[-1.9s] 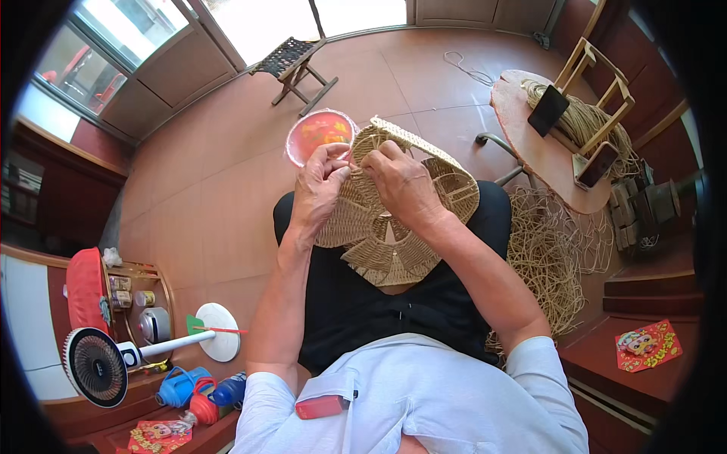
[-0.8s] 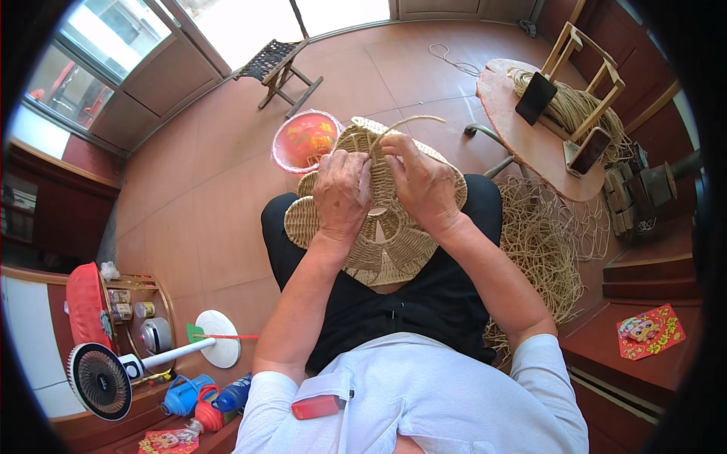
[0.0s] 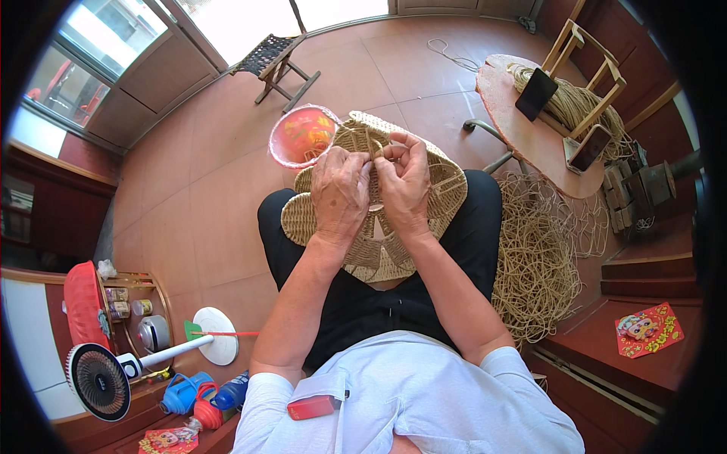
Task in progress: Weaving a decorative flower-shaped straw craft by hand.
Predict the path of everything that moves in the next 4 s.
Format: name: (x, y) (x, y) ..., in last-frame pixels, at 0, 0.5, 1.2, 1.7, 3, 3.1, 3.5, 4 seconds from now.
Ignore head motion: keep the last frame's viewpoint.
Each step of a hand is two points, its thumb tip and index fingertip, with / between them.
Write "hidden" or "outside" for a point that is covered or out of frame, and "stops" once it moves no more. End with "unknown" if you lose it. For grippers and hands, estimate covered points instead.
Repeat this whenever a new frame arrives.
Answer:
short straw strand: (384, 145) (430, 145) (392, 153) (387, 148) (385, 142) (380, 133) (385, 137) (388, 141)
left hand: (368, 165)/(366, 158) (388, 156)/(386, 153) (388, 154)/(382, 153) (372, 152)/(374, 143) (375, 143)/(367, 154) (362, 132)/(353, 141) (373, 150)/(363, 159) (380, 141)/(370, 154)
right hand: (380, 158)/(396, 132) (440, 139)/(443, 130) (395, 167)/(397, 152) (393, 154)/(387, 155) (392, 151)/(404, 151) (397, 147)/(405, 150) (389, 156)/(392, 152) (391, 149)/(392, 144)

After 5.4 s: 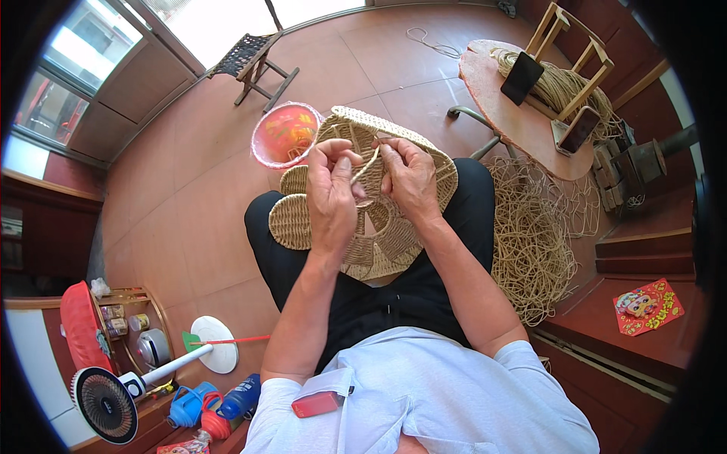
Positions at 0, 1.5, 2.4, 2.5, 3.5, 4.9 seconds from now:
short straw strand: (365, 168) (332, 156) (338, 153) (338, 154) (338, 151) hidden
left hand: (347, 153)/(349, 147) (328, 154)/(319, 162) (321, 156)/(319, 143) (324, 159)/(325, 145) (322, 160)/(327, 146) (331, 170)/(337, 160)
right hand: (383, 146)/(374, 148) (365, 168)/(354, 152) (354, 161)/(351, 154) (354, 160)/(351, 154) (343, 156)/(347, 153) (342, 173)/(344, 158)

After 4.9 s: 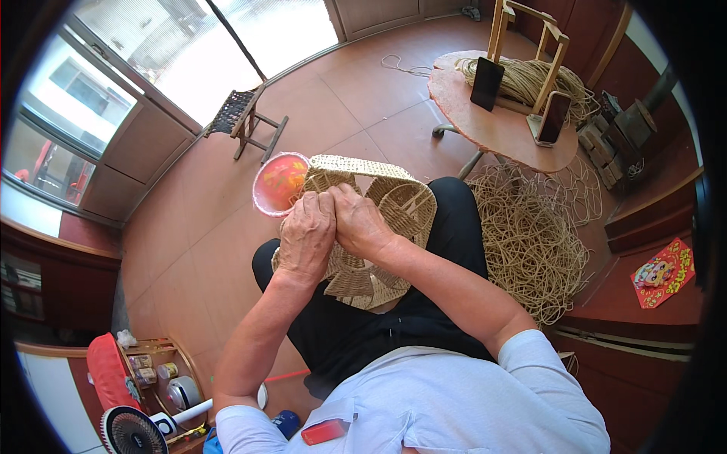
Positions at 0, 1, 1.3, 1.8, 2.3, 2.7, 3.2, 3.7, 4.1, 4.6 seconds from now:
left hand: (319, 214)/(322, 204) (311, 218)/(314, 207) (305, 215)/(307, 209) (313, 207)/(314, 206) (318, 212)/(313, 210) (308, 216)/(305, 214) (289, 214)/(290, 210) (307, 208)/(308, 215) (308, 211)/(306, 221) (297, 234)/(285, 255)
right hand: (331, 214)/(330, 201) (325, 203)/(331, 204) (323, 202)/(331, 202) (328, 201)/(333, 200) (330, 201)/(334, 199) (329, 202)/(333, 201) (358, 192)/(352, 183) (428, 176)/(426, 171) (432, 177)/(430, 174) (461, 190)/(458, 182)

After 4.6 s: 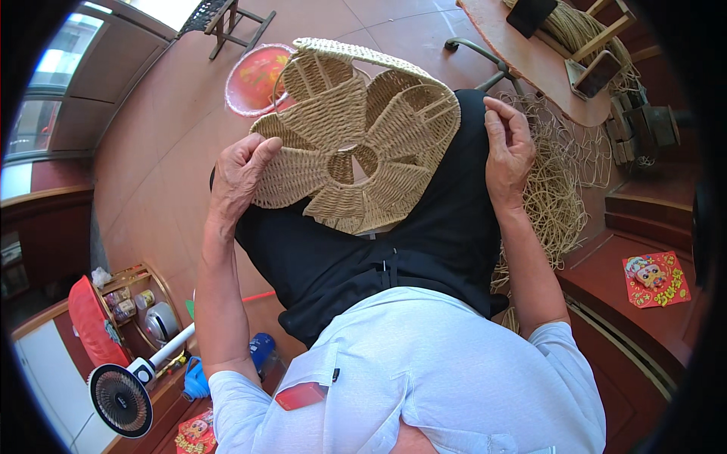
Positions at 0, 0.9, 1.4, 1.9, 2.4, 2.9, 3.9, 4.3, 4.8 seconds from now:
flower-shaped woven straw basket: (358, 145) (356, 146) (367, 157) (384, 121) (401, 127) (384, 147) (353, 151) stops
left hand: (275, 137)/(258, 164) (275, 165)/(286, 175) (73, 282)/(110, 62) (74, 199)/(100, 169) (109, 94)/(133, 84) (105, 100)/(123, 99) (186, 116)/(219, 93) (176, 142)/(202, 122) (174, 146)/(202, 128)
right hand: (491, 111)/(488, 102) (457, 108)/(450, 92) (462, 118)/(452, 99) (478, 125)/(464, 107) (476, 119)/(462, 103) (464, 125)/(450, 106) (445, 106)/(437, 67) outside (588, 283)/(490, 349)

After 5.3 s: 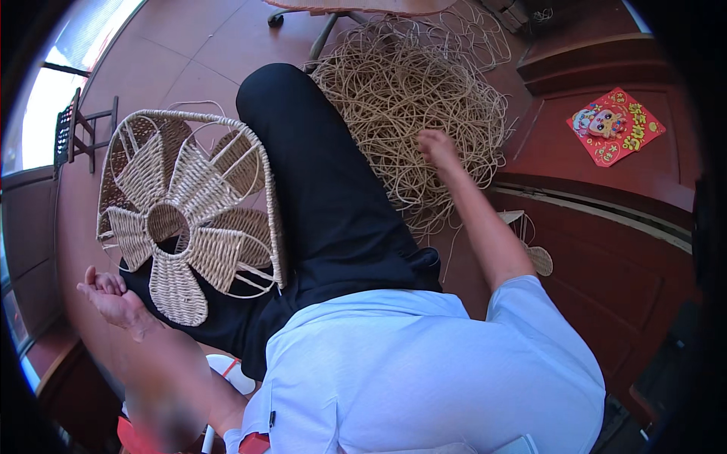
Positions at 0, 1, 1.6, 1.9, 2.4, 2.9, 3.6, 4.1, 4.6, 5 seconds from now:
flower-shaped woven straw basket: (187, 216) (187, 216) (187, 216) (187, 216) (187, 216) (187, 216) (186, 221) (205, 198) (208, 205) (200, 197)
long straw cord: (420, 142) (216, 246) (209, 284) (226, 287) (188, 353) (181, 340) (162, 329) (166, 325) (156, 314) (140, 290)
left hand: (78, 285)/(91, 263) (87, 309)/(90, 251) (153, 360)/(154, 352) (157, 382)/(160, 379) (179, 317)/(154, 272) (169, 348)/(165, 340) (182, 323)/(188, 314) (188, 324)/(194, 317) (164, 302)/(171, 301) (151, 284)/(158, 289)
right hand: (417, 133)/(415, 133) (346, 158)/(336, 155) (358, 56)/(346, 52) (467, 12)/(462, 8) (278, 252)/(272, 243) (265, 221)/(271, 211) (244, 164)/(221, 147) (184, 102)/(180, 83) (209, 99)/(202, 81) (227, 87)/(234, 74)

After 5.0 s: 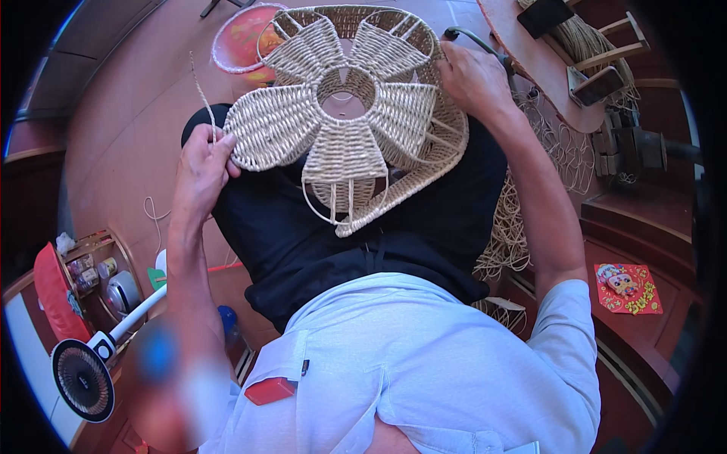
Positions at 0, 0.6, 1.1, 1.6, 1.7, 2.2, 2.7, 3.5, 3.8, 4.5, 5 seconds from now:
long straw cord: (211, 131) (236, 228) (234, 249) (230, 242) (230, 241) (232, 249) (231, 248) (228, 246) (230, 252) (220, 227) (226, 240)
left hand: (230, 135)/(229, 146) (277, 226)/(284, 227) (328, 224)/(339, 226) (343, 215)/(356, 210) (344, 213)/(355, 207) (338, 219)/(348, 217) (339, 222)/(350, 211) (343, 211)/(345, 210) (338, 217)/(348, 207) (352, 223)/(349, 212) (339, 211)/(339, 183)
right hand: (441, 59)/(446, 55) (429, 118)/(425, 93) (380, 182)/(369, 166) (359, 204)/(350, 185) (359, 197)/(350, 182) (362, 285)/(362, 274) (354, 323)/(338, 316) (366, 201)/(352, 186) (365, 210)/(354, 195) (362, 213)/(353, 199) (359, 205)/(348, 185)

